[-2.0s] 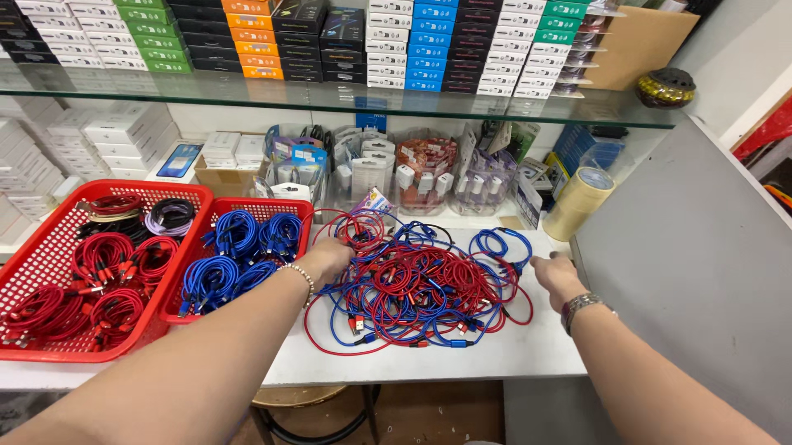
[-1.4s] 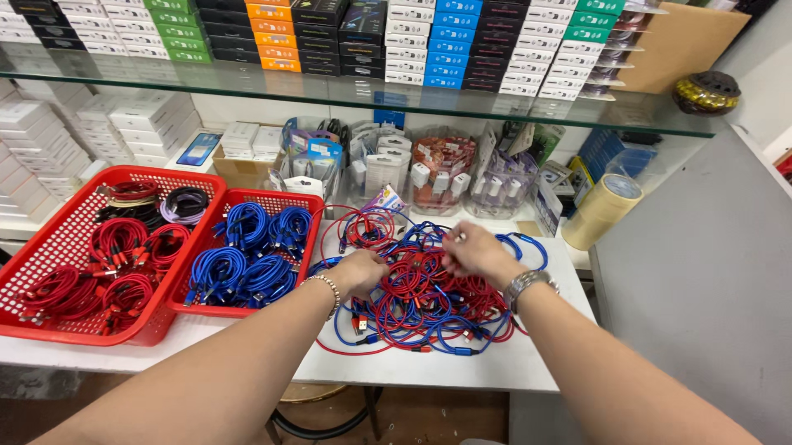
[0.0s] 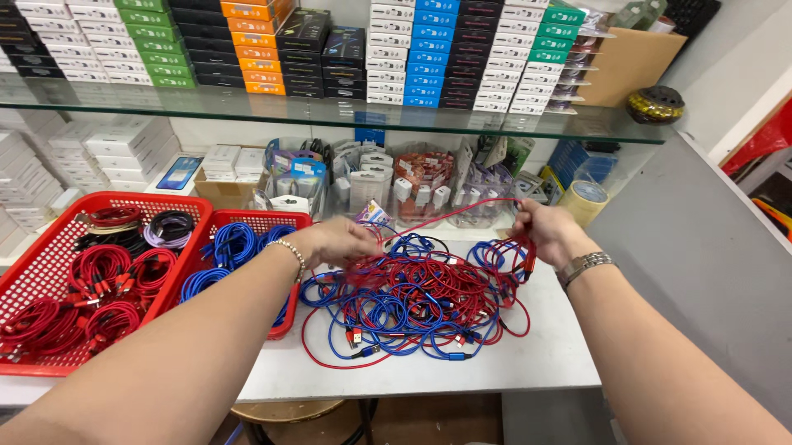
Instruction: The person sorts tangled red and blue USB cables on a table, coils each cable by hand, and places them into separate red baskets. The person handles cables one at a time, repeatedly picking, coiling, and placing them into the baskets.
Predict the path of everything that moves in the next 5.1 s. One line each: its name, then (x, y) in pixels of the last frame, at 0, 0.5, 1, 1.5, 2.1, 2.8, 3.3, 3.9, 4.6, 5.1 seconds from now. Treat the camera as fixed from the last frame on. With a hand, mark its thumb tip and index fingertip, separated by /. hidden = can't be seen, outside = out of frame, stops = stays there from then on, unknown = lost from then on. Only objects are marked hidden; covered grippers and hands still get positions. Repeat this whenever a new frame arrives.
red braided USB cable: (476, 208) (563, 208) (419, 223) (409, 247) (414, 247) (410, 247) (419, 193) (429, 248) (410, 245) (396, 183)
left hand: (380, 252)/(379, 255) (325, 257)/(322, 252) (400, 227)/(389, 239) (310, 199)/(313, 202) (340, 198)/(337, 203) (380, 204)/(386, 211) (363, 159)/(372, 167) (417, 253)/(419, 266) (403, 222)/(388, 237) (343, 130)/(344, 133)
right hand: (523, 198)/(522, 209) (607, 196)/(600, 203) (472, 192)/(466, 192) (533, 266)/(527, 277) (459, 263)/(454, 277) (436, 260)/(427, 274) (478, 233)/(459, 234) (470, 234)/(461, 242) (448, 251)/(433, 265) (471, 245)/(462, 257)

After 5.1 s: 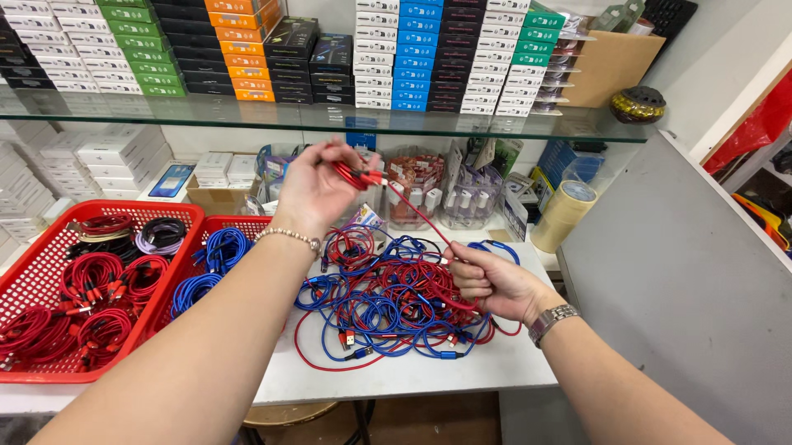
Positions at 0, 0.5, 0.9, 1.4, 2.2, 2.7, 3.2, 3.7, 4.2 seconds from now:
red braided USB cable: (384, 185) (314, 190) (363, 289) (340, 199) (387, 270) (318, 206) (379, 275) (365, 194) (399, 228)
left hand: (330, 134)/(331, 137) (287, 122)/(304, 122) (388, 284)/(371, 301) (315, 179)/(325, 175) (395, 241)/(400, 268) (288, 185)/(298, 181) (389, 249)/(392, 285) (352, 162)/(367, 162) (401, 193)/(417, 209)
right hand: (458, 245)/(450, 257) (433, 304)/(421, 316) (491, 249)/(491, 258) (440, 291)/(431, 313) (513, 234)/(505, 227) (479, 262)/(465, 267) (498, 215)/(482, 212) (431, 278)/(421, 273) (409, 251)/(407, 215)

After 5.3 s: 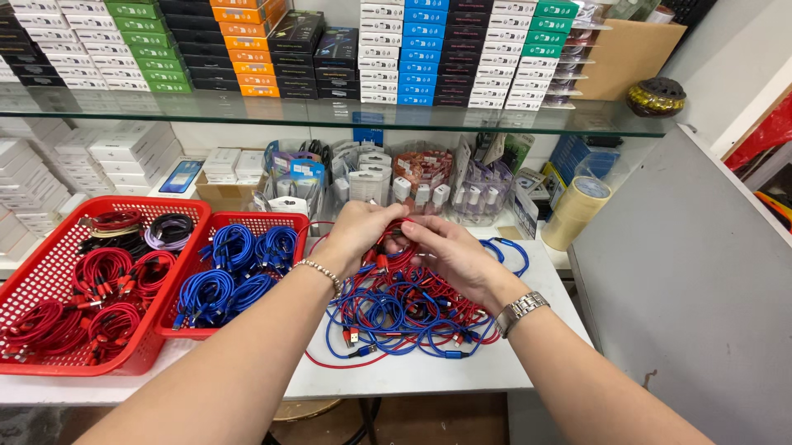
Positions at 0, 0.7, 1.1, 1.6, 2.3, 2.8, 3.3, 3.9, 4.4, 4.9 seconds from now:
red braided USB cable: (396, 244) (411, 237) (365, 233) (207, 262) (117, 318) stops
blue braided USB cable: hidden hidden hidden hidden hidden hidden hidden (398, 268) (379, 184) (379, 196)
left hand: (404, 210)/(407, 228) (403, 230)/(415, 222) (366, 224)/(360, 221) (206, 250)/(186, 240) (98, 329)/(102, 325) (173, 261)/(174, 256) (339, 242)/(339, 239) (370, 214)/(381, 234) (361, 168)/(371, 175) (372, 220)/(351, 191)
right hand: (409, 225)/(399, 223) (420, 232)/(410, 232) (384, 228)/(371, 231) (226, 256)/(220, 257) (140, 309)/(138, 298) (184, 266)/(185, 254) (408, 281)/(414, 274) (394, 245)/(392, 247) (416, 230)/(412, 239) (408, 194)/(398, 204)

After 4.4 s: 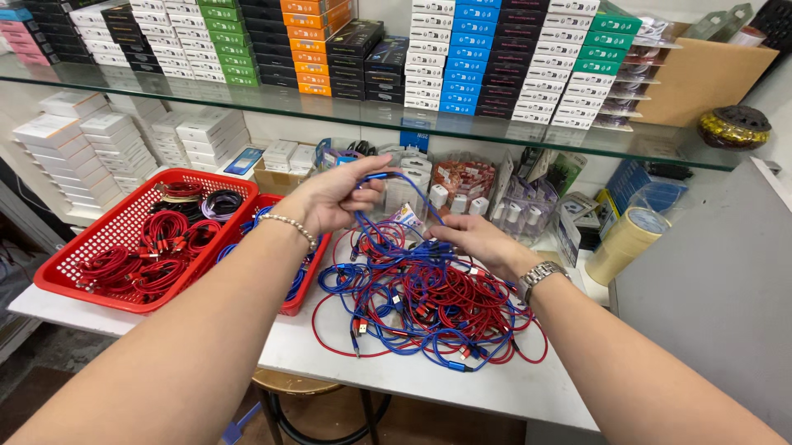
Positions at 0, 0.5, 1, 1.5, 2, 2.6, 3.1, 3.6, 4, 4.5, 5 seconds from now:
blue braided USB cable: (402, 183) (401, 195) (421, 180) (404, 197) (393, 226) (408, 207) (421, 224) (407, 212) (420, 207) (422, 188) (421, 238)
left hand: (386, 165)/(395, 174) (392, 218)/(379, 188) (372, 274)/(375, 271) (402, 168)/(409, 188) (401, 208)/(401, 230) (374, 210)/(388, 231) (381, 221)/(380, 203) (365, 177)/(368, 174) (390, 254)/(400, 250) (358, 198)/(364, 196) (418, 231)/(422, 228)
right hand: (434, 233)/(429, 242) (428, 196)/(417, 205) (503, 135)/(489, 139) (419, 195)/(414, 204) (408, 216)/(408, 214) (443, 175)/(439, 167) (454, 211)/(443, 212) (445, 250)/(450, 263) (456, 188)/(444, 198) (530, 198)/(511, 210) (423, 245)/(419, 242)

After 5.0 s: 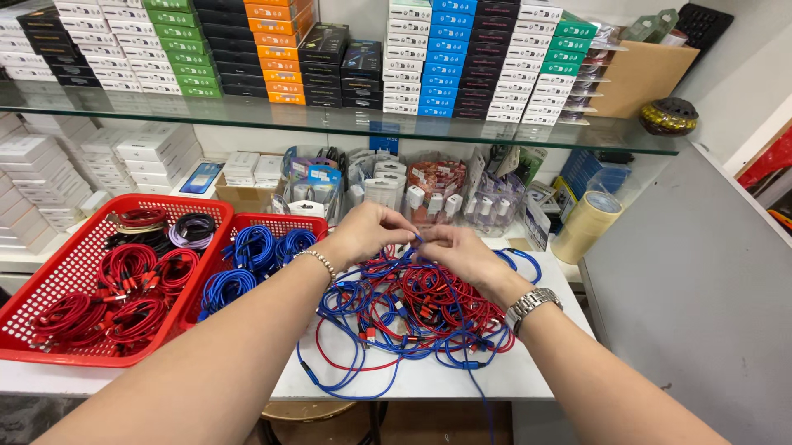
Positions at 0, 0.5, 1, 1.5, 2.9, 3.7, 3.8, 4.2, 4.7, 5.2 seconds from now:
blue braided USB cable: (416, 245) (419, 246) (423, 259) (434, 259) (416, 211) (418, 225) (410, 234) (420, 230) (425, 226) (430, 222)
left hand: (412, 238)/(414, 234) (398, 239)/(397, 237) (408, 255)/(408, 265) (442, 238)/(448, 255) (388, 190)/(393, 207) (404, 223)/(406, 240) (409, 230)/(410, 247) (404, 231)/(405, 247) (413, 230)/(409, 250) (426, 211)/(432, 237)
right hand: (421, 252)/(414, 248) (443, 268)/(436, 277) (468, 255)/(458, 265) (440, 252)/(436, 261) (461, 233)/(443, 250) (465, 231)/(453, 242) (450, 240)/(440, 230) (467, 231)/(460, 241) (492, 222)/(480, 235) (485, 214)/(477, 224)

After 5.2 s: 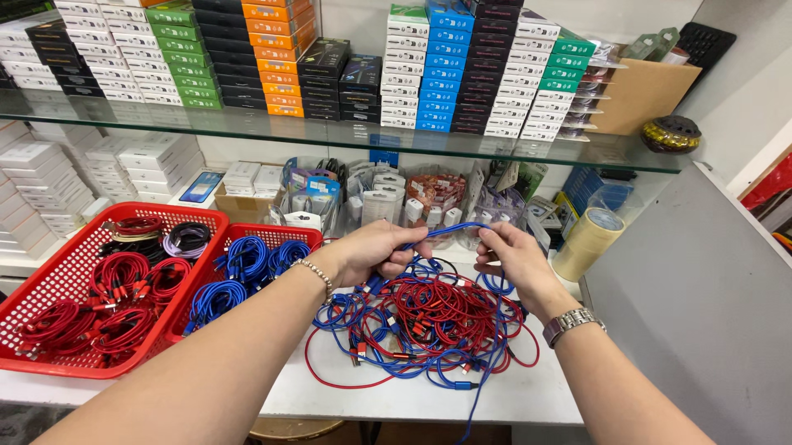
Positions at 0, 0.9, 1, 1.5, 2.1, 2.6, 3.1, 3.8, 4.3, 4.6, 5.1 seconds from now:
blue braided USB cable: (427, 236) (424, 244) (436, 247) (417, 253) (417, 221) (446, 234) (409, 268) (400, 286) (389, 233) (392, 242) (398, 269)
left hand: (423, 226)/(429, 252) (428, 225)/(437, 251) (440, 214)/(451, 241) (423, 236)/(421, 252) (432, 199)/(437, 213) (437, 188)/(448, 200) (423, 246)/(420, 270) (423, 268)/(407, 300) (402, 209)/(409, 222) (398, 231)/(386, 238) (424, 234)/(421, 256)
right hand: (484, 230)/(475, 240) (476, 220)/(465, 232) (475, 230)/(468, 238) (445, 250)/(431, 266) (419, 290)/(397, 304) (460, 257)/(446, 266) (484, 248)/(472, 258) (449, 276)/(443, 283) (389, 279)/(383, 283) (409, 263)/(393, 261) (417, 247)/(404, 244)

